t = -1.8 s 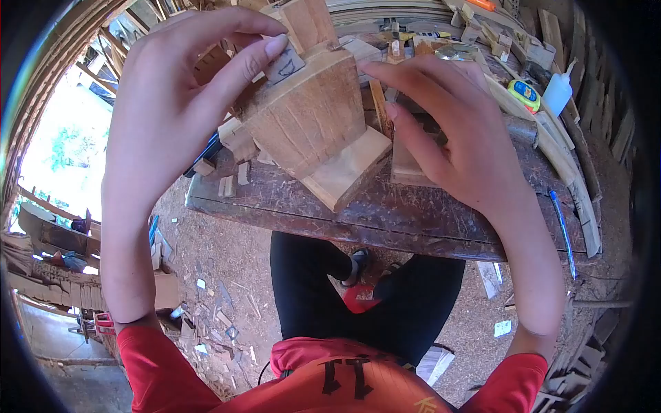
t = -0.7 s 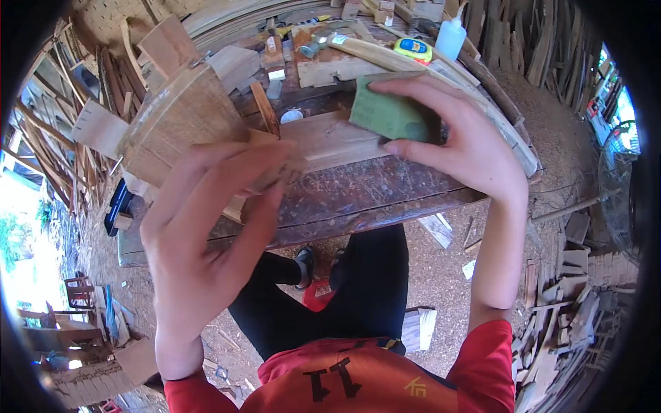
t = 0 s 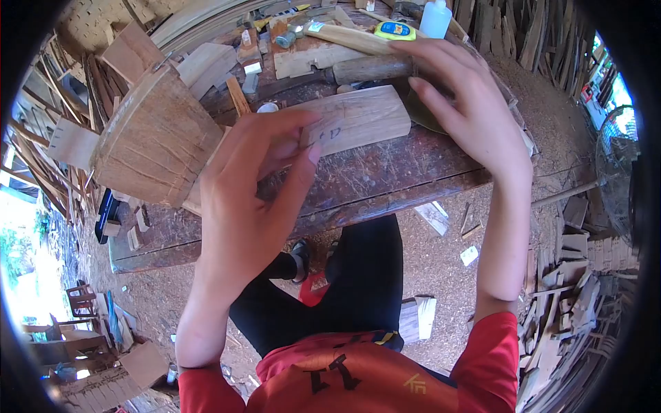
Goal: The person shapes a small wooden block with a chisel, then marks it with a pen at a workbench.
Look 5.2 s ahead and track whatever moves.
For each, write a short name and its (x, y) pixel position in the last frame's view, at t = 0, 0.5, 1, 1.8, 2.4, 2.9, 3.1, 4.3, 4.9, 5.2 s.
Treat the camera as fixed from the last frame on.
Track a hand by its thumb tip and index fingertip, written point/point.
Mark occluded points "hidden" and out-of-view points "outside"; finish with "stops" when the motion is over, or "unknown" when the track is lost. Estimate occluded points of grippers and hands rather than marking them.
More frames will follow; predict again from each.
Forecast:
small marked wooden block: (326, 134) (324, 173) (338, 189) (339, 187) (346, 193) (347, 185) (346, 180) (358, 175) (356, 178) (359, 169)
wooden-handled chisel: (349, 71) (343, 50) (465, 123) (339, 141) (446, 165) (425, 166) (414, 146) (395, 106) (380, 114) (408, 92)
left hand: (307, 155)/(307, 118) (310, 197)/(306, 174) (324, 206)/(329, 184) (328, 202)/(328, 180) (329, 216)/(330, 204) (332, 205)/(331, 194) (333, 202)/(331, 188) (343, 193)/(339, 179) (344, 193)/(340, 179) (343, 189)/(339, 173)
right hand: (422, 81)/(408, 43) (393, 31)/outside unknown

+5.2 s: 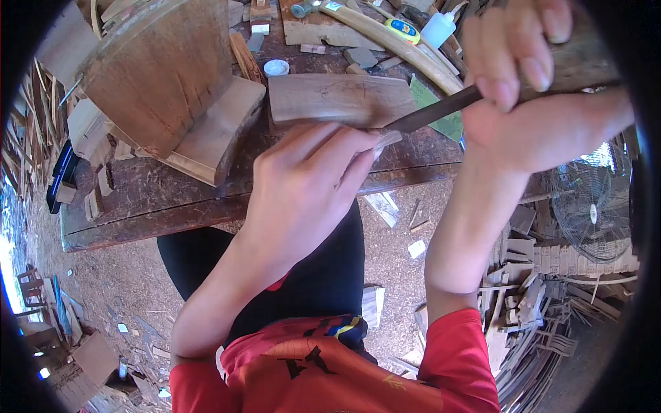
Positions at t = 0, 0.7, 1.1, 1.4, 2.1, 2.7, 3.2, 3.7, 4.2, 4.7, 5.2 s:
small marked wooden block: (387, 139) (377, 142) (390, 134) (379, 141) (379, 152) (379, 154) (380, 147) (383, 148) (383, 149) (385, 151) (378, 150)
wooden-handled chisel: (496, 87) (465, 86) (497, 82) (471, 82) (489, 99) (465, 140) (447, 119) (475, 121) (474, 126) (457, 128) (482, 142)
left hand: (366, 157)/(368, 140) (362, 158)/(363, 143) (368, 155)/(368, 139) (361, 155)/(364, 141) (356, 166)/(359, 156) (353, 172)/(362, 156) (355, 168)/(362, 148) (358, 168)/(367, 151) (358, 167)/(368, 150) (361, 175)/(372, 154) (359, 178)/(371, 157)

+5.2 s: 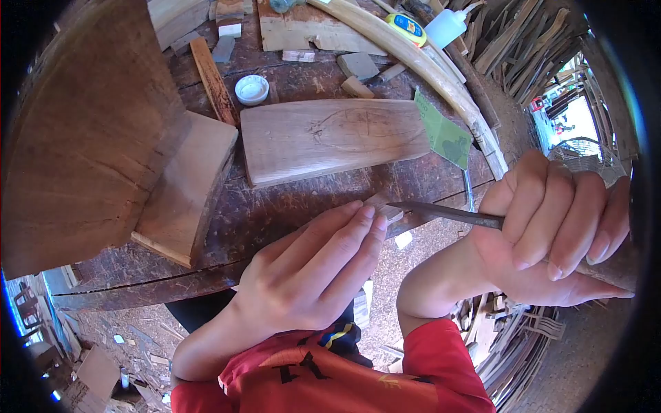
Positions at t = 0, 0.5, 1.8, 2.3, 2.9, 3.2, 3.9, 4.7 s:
small marked wooden block: (385, 209) (389, 206) (392, 205) (392, 206) (378, 197) (383, 196) (399, 204) (401, 204)
wooden-handled chisel: (511, 225) (503, 229) (507, 173) (508, 169) (520, 196) (533, 226) (550, 238) (555, 231)
left hand: (361, 240)/(377, 220) (359, 231)/(374, 215) (359, 226)/(375, 207) (360, 227)/(371, 215) (353, 229)/(371, 210) (364, 231)/(377, 213) (379, 222)/(392, 194) (381, 225)/(399, 200)

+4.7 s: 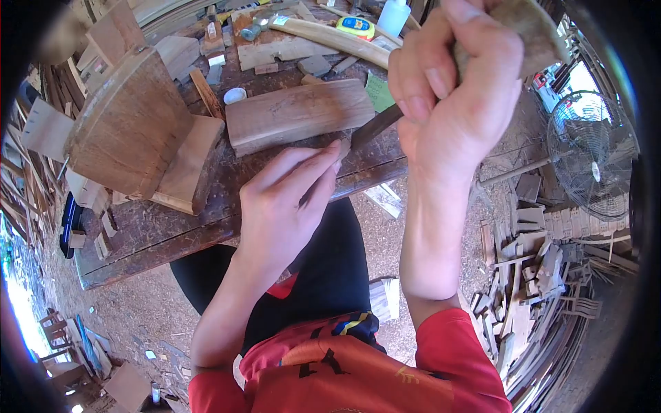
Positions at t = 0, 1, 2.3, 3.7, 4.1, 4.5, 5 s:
small marked wooden block: (342, 149) (340, 162) (333, 145) (350, 148) (350, 158) (351, 170) (351, 170)
wooden-handled chisel: (423, 98) (425, 102) (423, 107) (438, 125) (458, 140) (445, 136) (442, 140)
left hand: (332, 170)/(337, 145) (332, 170)/(335, 145) (325, 162)/(329, 138) (340, 165)/(349, 145) (354, 180)/(367, 156) (263, 166)/(264, 108) (291, 190)/(281, 116)
right hand: outside/(468, 14) outside (493, 9)/(475, 18) (537, 40)/(511, 62) (549, 101)/(523, 110) (527, 95)/(499, 104) (524, 99)/(492, 107)

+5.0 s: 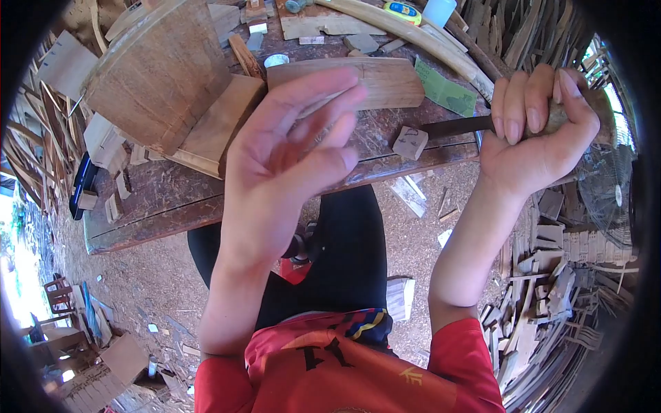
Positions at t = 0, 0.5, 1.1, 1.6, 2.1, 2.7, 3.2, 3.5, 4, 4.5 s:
small marked wooden block: (410, 142) (412, 130) (412, 130) (413, 128) (411, 127) stops
wooden-handled chisel: (504, 122) (513, 123) (514, 110) (523, 110) (521, 106) (538, 111) (502, 105) (498, 103) (533, 119) (512, 108)
left hand: (342, 154)/(337, 72) (396, 149)/(402, 120) (391, 145)/(405, 120) (394, 149)/(411, 128) (392, 150)/(410, 125) (394, 150)/(410, 126) (394, 149)/(408, 124) (394, 148)/(409, 124) (392, 149)/(404, 125) (395, 144)/(405, 125)
right hand: (580, 91)/(553, 94) (597, 97)/(573, 102) unknown

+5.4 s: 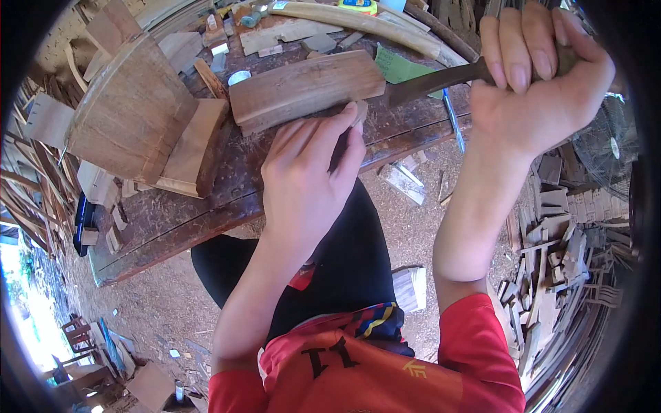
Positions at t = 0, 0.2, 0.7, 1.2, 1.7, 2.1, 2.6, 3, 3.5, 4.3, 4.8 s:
wooden-handled chisel: (496, 68) (462, 65) (477, 62) (433, 62) (467, 51) (441, 53) (457, 48) (468, 42) (421, 53) (454, 47) (422, 60)

